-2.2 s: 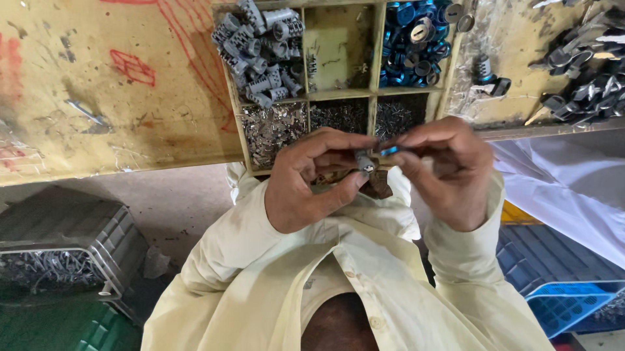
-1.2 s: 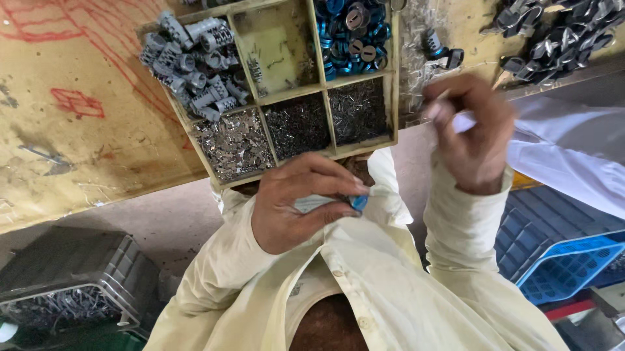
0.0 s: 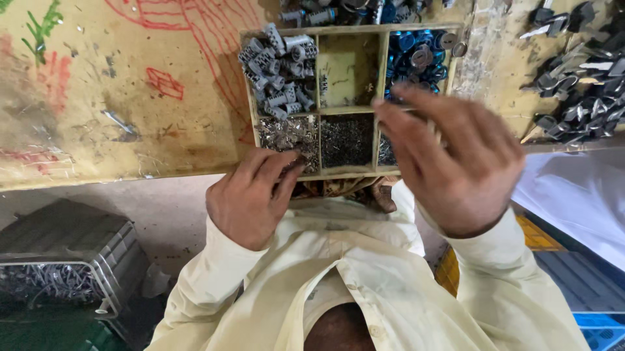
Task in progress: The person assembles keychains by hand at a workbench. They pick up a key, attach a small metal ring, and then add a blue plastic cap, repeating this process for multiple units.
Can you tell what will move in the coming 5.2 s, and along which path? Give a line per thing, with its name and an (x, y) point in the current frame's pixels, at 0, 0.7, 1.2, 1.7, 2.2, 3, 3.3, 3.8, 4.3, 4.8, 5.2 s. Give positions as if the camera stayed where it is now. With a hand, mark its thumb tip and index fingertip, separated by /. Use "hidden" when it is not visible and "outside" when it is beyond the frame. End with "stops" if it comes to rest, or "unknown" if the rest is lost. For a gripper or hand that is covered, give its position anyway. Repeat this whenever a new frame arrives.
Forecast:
tiny metal lock plate: hidden (294, 169) (299, 177) (343, 189) (348, 185) (356, 188) (369, 182) (408, 167) (391, 171) (373, 174) (319, 205)
left hand: (299, 172)/(295, 155) (294, 179)/(285, 167) (300, 185)/(289, 172) (336, 194)/(333, 184) (335, 187)/(342, 177) (348, 193)/(353, 185) (360, 187)/(366, 181) (396, 184)/(397, 171) (379, 172)/(397, 165) (367, 178)/(377, 174) (312, 208)/(315, 196)
right hand: (386, 125)/(389, 106) (351, 166)/(356, 156) (352, 178)/(356, 167) (351, 189)/(358, 176) (362, 189)/(361, 181) (388, 150)/(398, 143) (404, 153)/(411, 152) (415, 171)/(425, 163) (396, 174)/(412, 172) (371, 179)/(391, 181) (329, 218)/(325, 198)

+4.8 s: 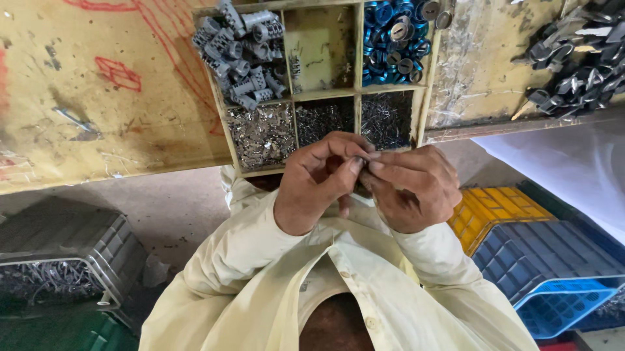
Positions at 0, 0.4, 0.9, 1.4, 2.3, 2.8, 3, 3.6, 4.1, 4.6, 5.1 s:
gray lock cylinder: hidden hidden hidden (336, 158) (353, 178) (346, 170) (353, 162) (346, 165) (357, 197) (345, 167) (348, 163)
blue lock cap: hidden hidden hidden hidden hidden hidden (367, 151) (356, 172) (373, 203) (362, 172) (366, 169)
pair of black keys on ring: hidden hidden hidden hidden hidden hidden hidden hidden hidden (557, 9) outside
pair of black keys on ring: hidden hidden hidden hidden hidden hidden hidden hidden hidden outside (556, 17)
tiny metal lock plate: (363, 161) (304, 198) (270, 155) (311, 162) hidden hidden hidden hidden hidden hidden hidden
left hand: (356, 167)/(367, 161) (297, 201)/(300, 188) (265, 162)/(259, 152) (301, 176)/(292, 165) (341, 198)/(342, 176) (337, 188)/(343, 161) (342, 183)/(352, 146) (350, 181)/(357, 159) (361, 213)/(370, 192) (353, 182)/(358, 162) (354, 182)/(364, 159)
right hand: (361, 166)/(383, 169) (315, 212)/(309, 192) (288, 54)/(273, 41) (328, 160)/(337, 138) (340, 180)/(359, 177) (415, 53)/(423, 52) (376, 152)/(385, 135) (369, 177)/(372, 166) (413, 154)/(412, 135) (538, 26)/outside (624, 96)/outside

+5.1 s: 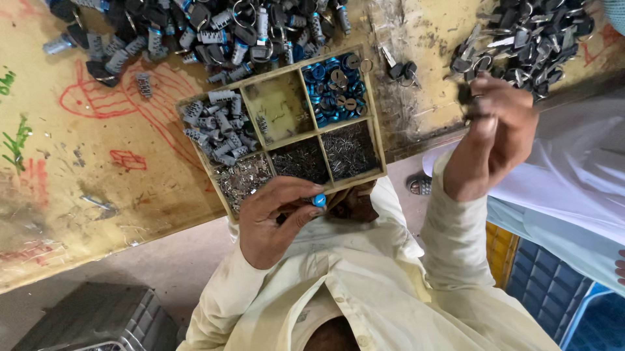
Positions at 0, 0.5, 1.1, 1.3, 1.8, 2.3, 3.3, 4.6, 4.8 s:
gray lock cylinder: (310, 200) (307, 207) (312, 223) (325, 203) (360, 146) (401, 80) stops
blue lock cap: (319, 201) (317, 205) (318, 223) (325, 216) (344, 205) (404, 91) stops
pair of black keys on ring: (475, 100) (336, 208) (352, 224) (346, 215) (356, 208) (375, 173) (410, 106) stops
tiny metal lock plate: hidden hidden hidden hidden hidden hidden (262, 217) (299, 208) (297, 205)
left hand: (314, 213)/(315, 193) (311, 222)/(311, 203) (313, 242)/(315, 226) (315, 228)/(320, 220) (334, 231)/(337, 201) (260, 201)/(250, 191) (257, 216)/(266, 213) (296, 215)/(295, 205) (295, 211)/(300, 204)
right hand: (472, 105)/(470, 95) (334, 212)/(335, 201) (323, 244)/(320, 230) (324, 231)/(334, 213) (350, 218)/(349, 204) (374, 119)/(373, 111) (313, 200)/(313, 191) (317, 200)/(324, 184) (345, 171)/(348, 162)

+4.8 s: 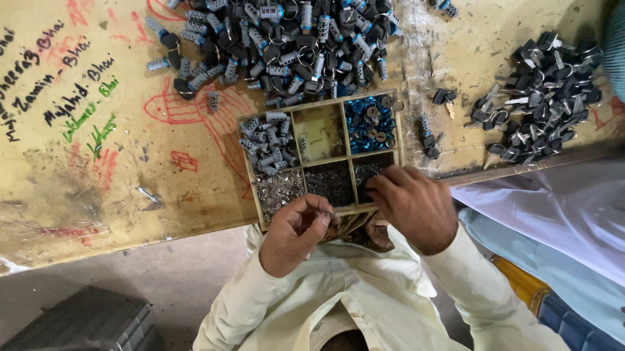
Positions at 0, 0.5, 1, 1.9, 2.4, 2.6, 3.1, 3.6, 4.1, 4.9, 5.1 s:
gray lock cylinder: hidden hidden hidden hidden hidden hidden (261, 152) (338, 222) (333, 226) (327, 222) (324, 222)
tiny metal lock plate: (328, 215) (337, 214) (352, 209) (345, 205) (337, 208) (325, 225) (276, 215) (327, 232) (325, 226) (319, 219) (319, 220)
left hand: (326, 220)/(331, 216) (336, 221)/(335, 211) (342, 211)/(355, 209) (339, 209)/(346, 202) (333, 214)/(335, 205) (323, 229)/(328, 225) (276, 223)/(275, 214) (318, 235)/(320, 227) (325, 234)/(314, 227) (322, 230)/(311, 222) (322, 229)/(309, 225)
right hand: (374, 192)/(378, 184) (373, 196)/(378, 189) (358, 216)/(368, 209) (354, 213)/(361, 206) (347, 213)/(354, 206) (326, 231)/(330, 222) (266, 155)/(262, 147) (343, 227)/(335, 210) (339, 221)/(341, 212) (332, 223)/(336, 213) (332, 225)/(334, 217)

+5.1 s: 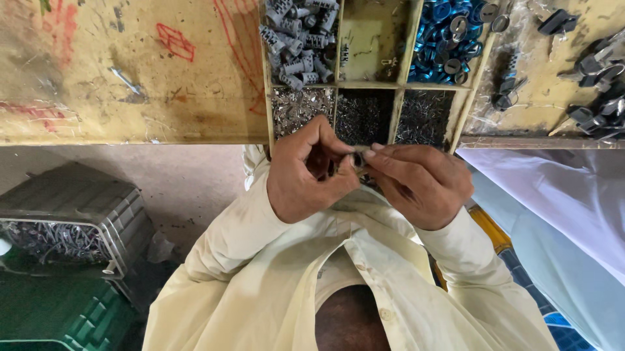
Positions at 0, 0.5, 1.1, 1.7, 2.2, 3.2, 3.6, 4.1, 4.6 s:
gray lock cylinder: (513, 61) (513, 61) (513, 61) (513, 61) (513, 61) (513, 61) (513, 61) (527, 111) (427, 128)
blue lock cap: (510, 75) (510, 75) (510, 75) (510, 75) (510, 75) (510, 75) (510, 75) (532, 116) (427, 143)
pair of black keys on ring: (505, 95) (505, 95) (505, 95) (505, 95) (505, 95) (505, 95) (505, 95) (531, 134) (416, 170)
gray lock cylinder: (358, 160) (360, 163) (359, 159) (375, 184) (379, 158) (388, 186) (403, 198) (404, 175) (373, 186)
blue lock cap: hidden hidden hidden hidden (431, 113) (394, 191) (416, 204) (416, 181) (382, 188)
left hand: (353, 167)/(337, 159) (352, 171)/(341, 158) (351, 167)/(341, 154) (364, 190)/(386, 166) (372, 180)/(385, 143) (381, 201)/(397, 186) (399, 219)/(413, 191) (402, 187)/(418, 167) (371, 192)/(380, 179)
right hand: (367, 164)/(376, 158) (368, 159)/(378, 154) (369, 156)/(375, 153) (378, 192)/(389, 195) (433, 116)/(443, 110) (401, 194)/(408, 184) (435, 201)/(447, 175) (506, 150)/(541, 136) (401, 193)/(415, 191)

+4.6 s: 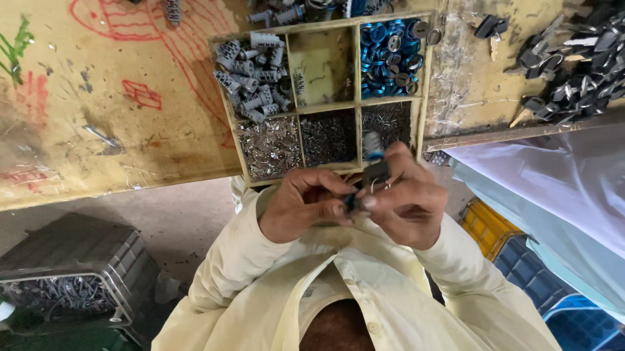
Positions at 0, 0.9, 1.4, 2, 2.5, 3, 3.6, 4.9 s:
tiny metal lock plate: hidden hidden (290, 194) (288, 198) (301, 166) (340, 181) (333, 164) (334, 178)
left hand: (339, 208)/(346, 194) (278, 169)/(271, 160) (283, 196)/(267, 188) (283, 198)/(292, 189) (293, 176)/(295, 161) (327, 185)/(332, 169) (320, 174)/(321, 158) (330, 190)/(329, 173)
right hand: (362, 205)/(369, 204) (324, 151)/(319, 139) (339, 164)/(317, 138) (345, 168)/(333, 151) (337, 169)/(336, 159) (355, 186)/(354, 180) (354, 168)/(352, 157) (347, 175)/(366, 165)

